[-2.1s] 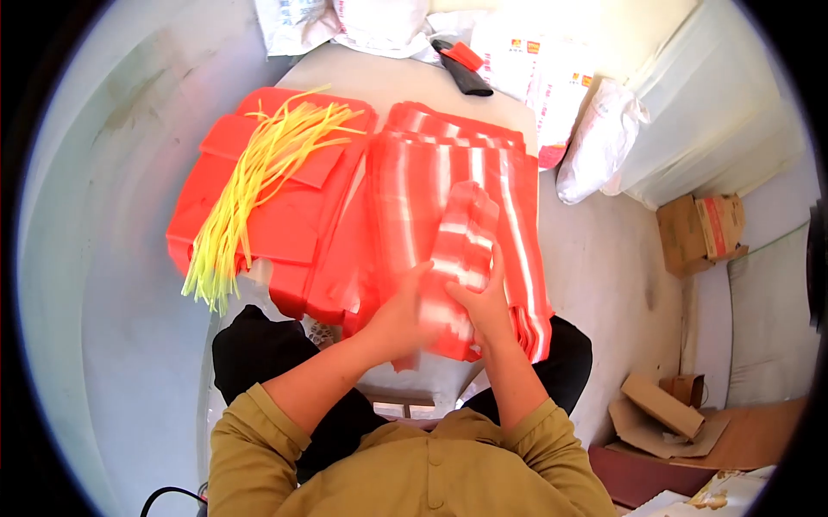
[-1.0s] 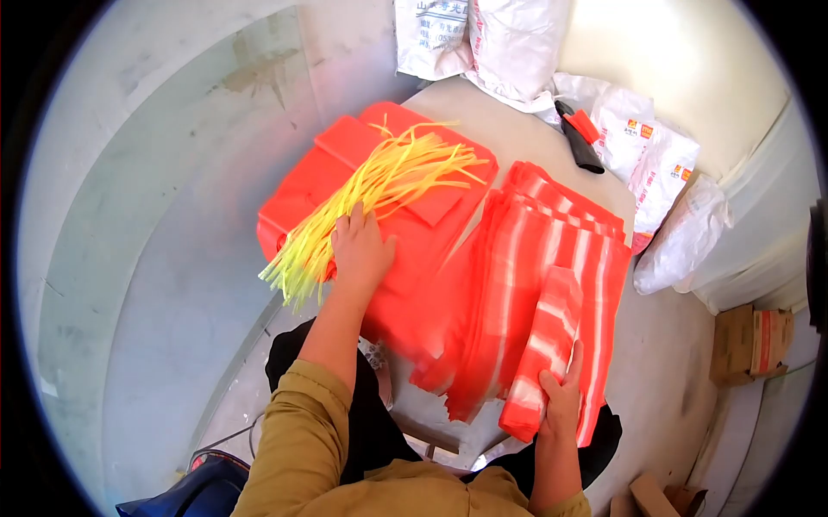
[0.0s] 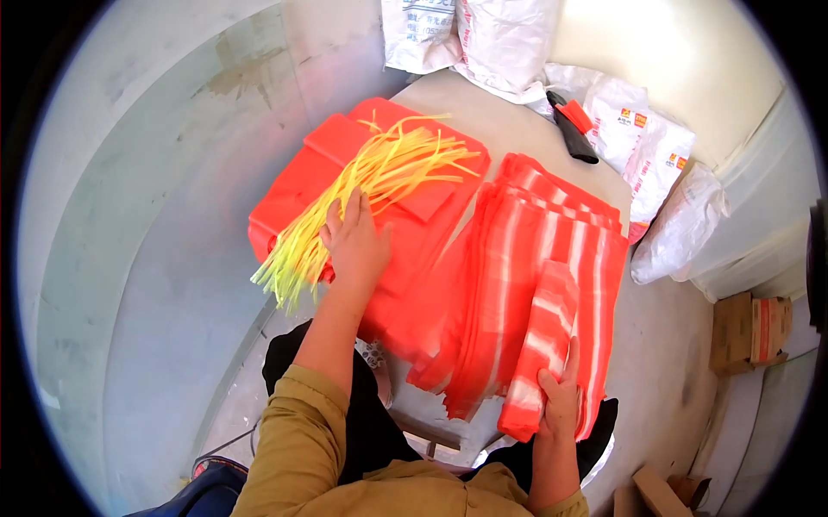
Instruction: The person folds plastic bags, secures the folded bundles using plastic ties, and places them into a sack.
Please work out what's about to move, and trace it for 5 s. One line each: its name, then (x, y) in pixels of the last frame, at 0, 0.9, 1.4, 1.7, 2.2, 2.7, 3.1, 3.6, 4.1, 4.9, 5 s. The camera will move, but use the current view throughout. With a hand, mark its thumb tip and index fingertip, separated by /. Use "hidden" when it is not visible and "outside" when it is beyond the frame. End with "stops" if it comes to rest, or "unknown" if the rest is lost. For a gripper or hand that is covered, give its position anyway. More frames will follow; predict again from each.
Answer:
folded red-and-white striped bag bundle: (541, 349) (522, 334) (520, 317) (524, 321) (527, 326) (537, 327) (537, 327) (535, 326) stops
yellow plastic tie: hidden (505, 275) (551, 334) (555, 337) (562, 331) (569, 344) (539, 299) (533, 318) (536, 302) (527, 314) (527, 314)
left hand: (387, 227)/(364, 197) (528, 326)/(511, 295) (507, 320)/(509, 281) (500, 297)/(506, 280) (508, 318)/(516, 306) (507, 316)/(513, 311) (512, 315)/(521, 294) (530, 312)/(541, 289) (526, 319)/(521, 315) (512, 308)/(507, 305) (505, 306)/(498, 302)
right hand: (537, 374)/(570, 337) (537, 358)/(560, 326) (580, 351)/(580, 349) (576, 343)/(568, 347) (573, 314)/(563, 312) (587, 354)/(585, 343) (545, 317)/(547, 309) (529, 320)/(530, 314) (540, 320)/(536, 309) (541, 320)/(541, 309) (544, 323)/(543, 312)

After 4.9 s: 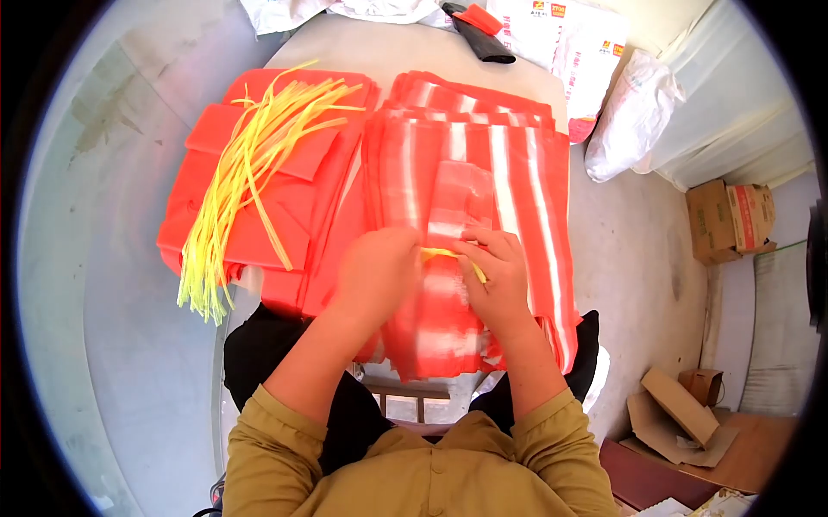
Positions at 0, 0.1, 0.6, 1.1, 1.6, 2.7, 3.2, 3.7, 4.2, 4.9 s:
yellow plastic tie: (442, 253) (443, 254) (445, 258) (437, 258) (448, 249) (453, 251) (454, 260) (454, 267) (449, 269) (443, 266)
left hand: (421, 252)/(415, 249) (413, 250)/(404, 248) (412, 257)/(398, 269) (409, 256)/(396, 267) (464, 287)/(455, 283) (443, 260)/(437, 257) (443, 268)/(436, 263) (442, 262)/(441, 260) (427, 249)/(422, 247) (426, 273)/(430, 260)
right hand: (463, 256)/(459, 243) (469, 258)/(465, 246) (471, 260)/(474, 254) (456, 257)/(462, 255) (454, 271)/(450, 258) (454, 270)/(455, 257) (455, 266)/(454, 254) (455, 273)/(448, 261) (466, 286)/(463, 281) (507, 285)/(518, 221)

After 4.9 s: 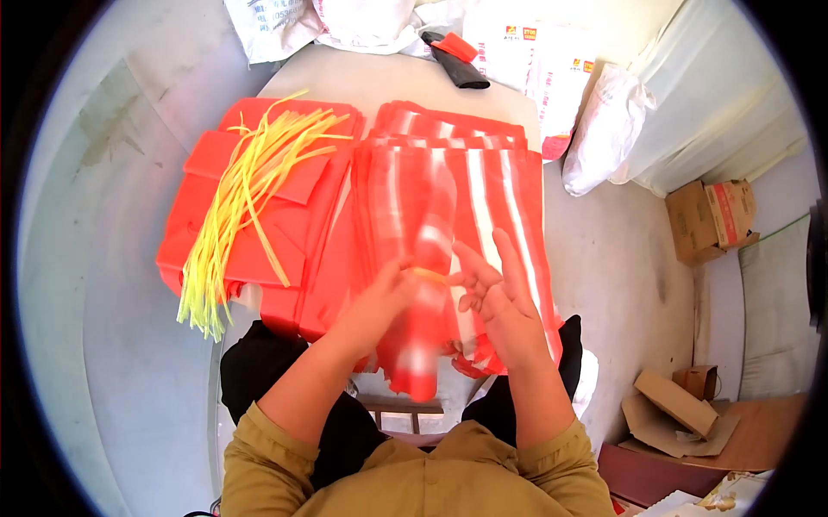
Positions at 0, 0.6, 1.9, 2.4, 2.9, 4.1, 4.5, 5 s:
folded red-and-white striped bag bundle: (427, 278) (462, 265) (548, 406) (546, 404) (556, 398) (548, 400) stops
yellow plastic tie: (428, 275) (458, 257) hidden (545, 406) (557, 396) (541, 407) (539, 403) hidden
left hand: (413, 281)/(416, 271) (451, 319)/(444, 285) (404, 413)/(399, 399) (389, 405)/(387, 394) (382, 405)/(377, 395) (385, 407)/(382, 397) stops
right hand: (485, 284)/(492, 230) (483, 260)/(505, 231) (537, 428)/(544, 416) (530, 426)/(536, 417) (530, 411)/(555, 398) (512, 428)/(527, 409) (521, 422)/(533, 403) (535, 389)/(541, 378)

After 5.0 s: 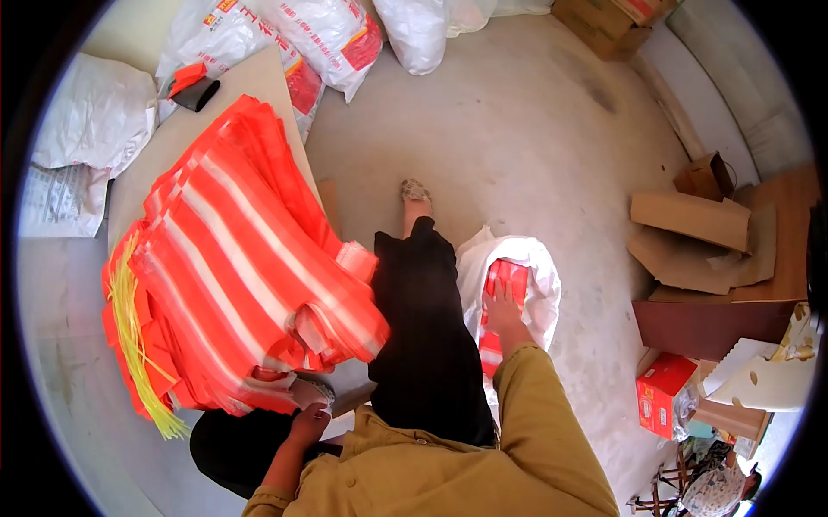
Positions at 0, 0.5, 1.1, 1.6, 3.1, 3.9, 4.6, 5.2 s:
folded red-and-white striped bag bundle: (503, 308) (503, 308) (477, 324) stops
left hand: (327, 416)/(323, 407) (329, 414)/(325, 405) (336, 410)/(331, 397) (307, 440)/(311, 427) (300, 400)/(299, 383) (255, 414)/(257, 398) (232, 394)/(244, 355) (180, 398)/(186, 369)
right hand: (482, 309)/(484, 292) (484, 329)/(482, 307) (470, 266)/(480, 233) (401, 300)/(397, 270) (282, 373)/(252, 355) (247, 336)/(255, 334) (272, 346)/(238, 333) (266, 320)/(260, 313)

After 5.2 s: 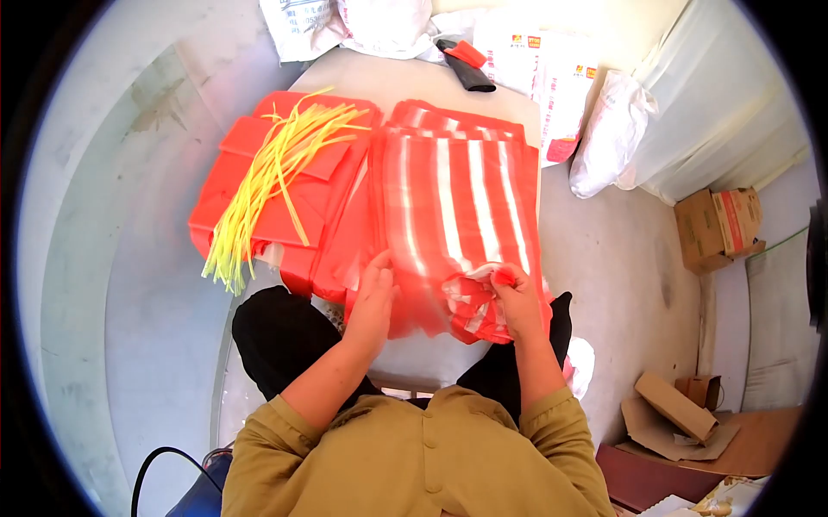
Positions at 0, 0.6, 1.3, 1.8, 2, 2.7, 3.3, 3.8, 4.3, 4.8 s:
left hand: (383, 266)/(392, 251) (421, 328)/(395, 286) (455, 290)/(454, 269) (462, 301)/(473, 274) (472, 313)/(487, 290) (461, 283)/(474, 270) (450, 292)/(467, 279) (453, 312)/(469, 303) stops
right hand: (491, 277)/(486, 269) (485, 288)/(483, 281) (488, 316)/(484, 309) (491, 315)/(484, 306) (494, 313)/(488, 303) (546, 264)/(551, 246) (543, 280)/(549, 259) (537, 327)/(540, 306) (492, 275)/(480, 264) (478, 277)/(472, 266)

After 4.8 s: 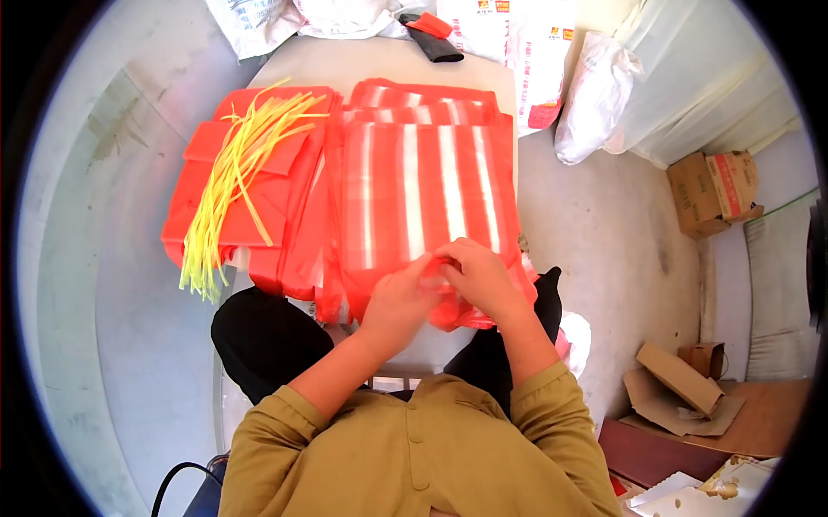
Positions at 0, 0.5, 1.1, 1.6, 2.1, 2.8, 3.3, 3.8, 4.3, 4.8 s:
left hand: (426, 304)/(439, 294) (423, 300)/(433, 290) (426, 275)/(424, 259) (406, 290)/(419, 263) (357, 264)/(346, 258) (349, 235)/(340, 242) (344, 234)/(340, 245) (337, 264)/(341, 236) (331, 257)/(336, 244) (346, 203)/(341, 208)
right hand: (448, 265)/(441, 253) (467, 283)/(463, 272) (452, 293)/(441, 274) (455, 285)/(441, 262) (444, 252)/(440, 243) (442, 222)/(444, 225) (458, 256)/(451, 237) (481, 270)/(465, 240) (495, 267)/(482, 252) (494, 225)/(497, 227)

